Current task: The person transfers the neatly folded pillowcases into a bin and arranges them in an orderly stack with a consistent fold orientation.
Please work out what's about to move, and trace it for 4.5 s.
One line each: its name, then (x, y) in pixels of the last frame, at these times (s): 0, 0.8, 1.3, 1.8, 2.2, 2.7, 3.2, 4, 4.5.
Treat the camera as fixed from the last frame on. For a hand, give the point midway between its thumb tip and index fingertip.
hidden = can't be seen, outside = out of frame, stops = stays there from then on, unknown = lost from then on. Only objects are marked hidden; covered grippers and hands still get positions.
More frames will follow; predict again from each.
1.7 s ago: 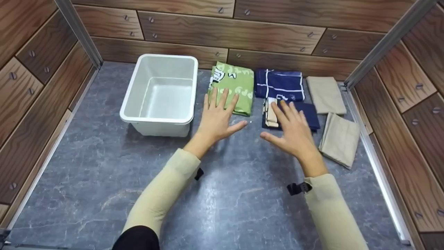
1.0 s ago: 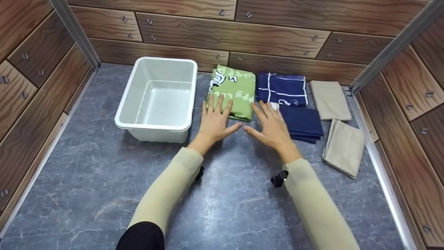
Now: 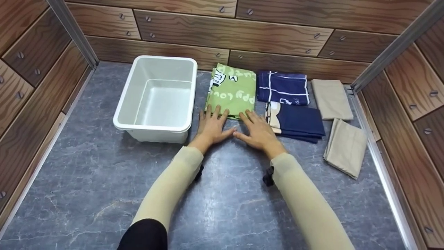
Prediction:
green printed folded pillowcase: (232, 91) (233, 103) (233, 103) (234, 109) (234, 119) (236, 123) (237, 130) (239, 138) (238, 139)
left hand: (238, 123) (239, 135) (242, 133) unknown
right hand: (244, 126) (246, 140) (244, 137) (245, 146) (246, 157) (245, 152) (246, 158) (251, 160) (274, 136)

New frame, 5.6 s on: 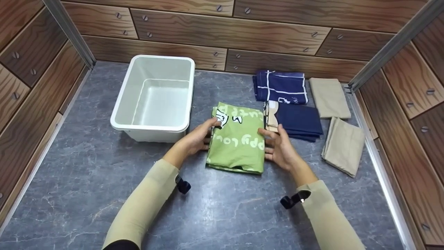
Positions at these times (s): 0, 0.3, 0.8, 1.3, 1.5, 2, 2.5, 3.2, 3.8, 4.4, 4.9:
green printed folded pillowcase: (237, 138) (237, 138) (236, 138) (236, 137) (236, 137) (236, 136) (237, 136) (238, 136) (241, 138) (243, 134) (245, 132)
left hand: (226, 126) (228, 127) (229, 135) (227, 141) (227, 141) (227, 141) (227, 140) (226, 141) (228, 141) (230, 137) (230, 133)
right hand: (274, 131) (272, 131) (265, 139) (263, 146) (263, 145) (263, 144) (265, 145) (267, 145) (269, 145) (272, 141) (275, 138)

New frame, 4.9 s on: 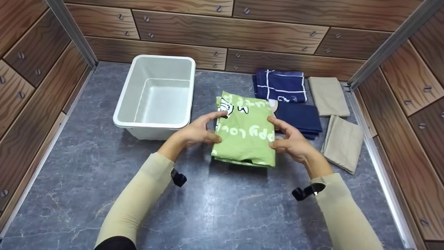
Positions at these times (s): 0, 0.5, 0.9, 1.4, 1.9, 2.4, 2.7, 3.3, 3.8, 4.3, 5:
green printed folded pillowcase: (245, 129) (245, 124) (243, 123) (244, 122) (242, 118) (235, 107) (230, 101) (213, 91) (199, 86) (186, 84) (168, 86)
left hand: (230, 131) (230, 125) (228, 124) (230, 129) (229, 125) (220, 115) (215, 110) (196, 102) (184, 97) (172, 94) (155, 94)
right hand: (274, 136) (275, 129) (273, 128) (272, 131) (271, 128) (266, 117) (261, 111) (244, 101) (231, 96) (219, 93) (203, 94)

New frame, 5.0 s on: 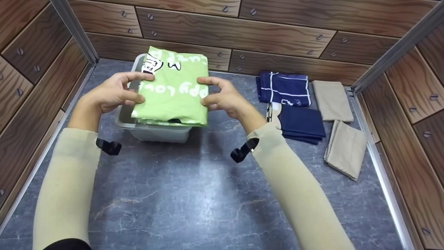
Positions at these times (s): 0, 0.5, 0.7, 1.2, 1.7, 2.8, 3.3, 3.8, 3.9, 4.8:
green printed folded pillowcase: (172, 87) (167, 88) (164, 88) (160, 90) (161, 91) stops
left hand: (159, 95) (154, 95) stops
right hand: (207, 97) (201, 98) (199, 98) (194, 100) (193, 101) (191, 99) (189, 99) stops

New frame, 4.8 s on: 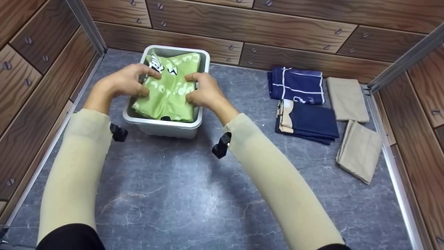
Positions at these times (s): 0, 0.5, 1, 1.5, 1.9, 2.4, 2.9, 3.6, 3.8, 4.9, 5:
green printed folded pillowcase: (169, 87) (168, 88) (168, 89) (171, 99) stops
left hand: (161, 91) (162, 92) (163, 93) (162, 92) (164, 93) (178, 79) (221, 92) (264, 113) (267, 112) (298, 135) (298, 137)
right hand: (196, 94) (194, 94) (194, 94) (194, 94) (194, 93) (218, 93) (262, 103) (298, 119) (302, 122) (305, 130) (303, 131)

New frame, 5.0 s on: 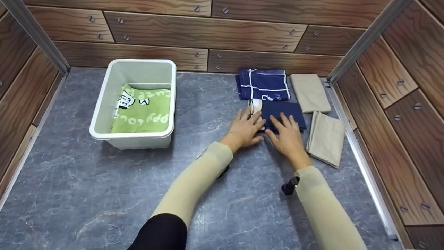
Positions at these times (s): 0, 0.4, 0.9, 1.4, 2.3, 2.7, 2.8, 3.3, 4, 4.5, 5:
navy folded pillowcase with cream patch: (276, 117) (275, 118) (273, 121) (271, 121) (269, 124) (261, 129) (259, 129) (258, 129) (251, 131) (252, 129) (246, 131)
left hand: (269, 133) (267, 138) (266, 137) (264, 136) (262, 139) (257, 149) (257, 150) (258, 133) (250, 143) (252, 138) (249, 142)
right hand: (274, 127) (273, 132) (274, 133) (269, 136) (267, 138) (268, 137) (267, 137) (266, 136) (260, 139) (256, 143) (255, 142)

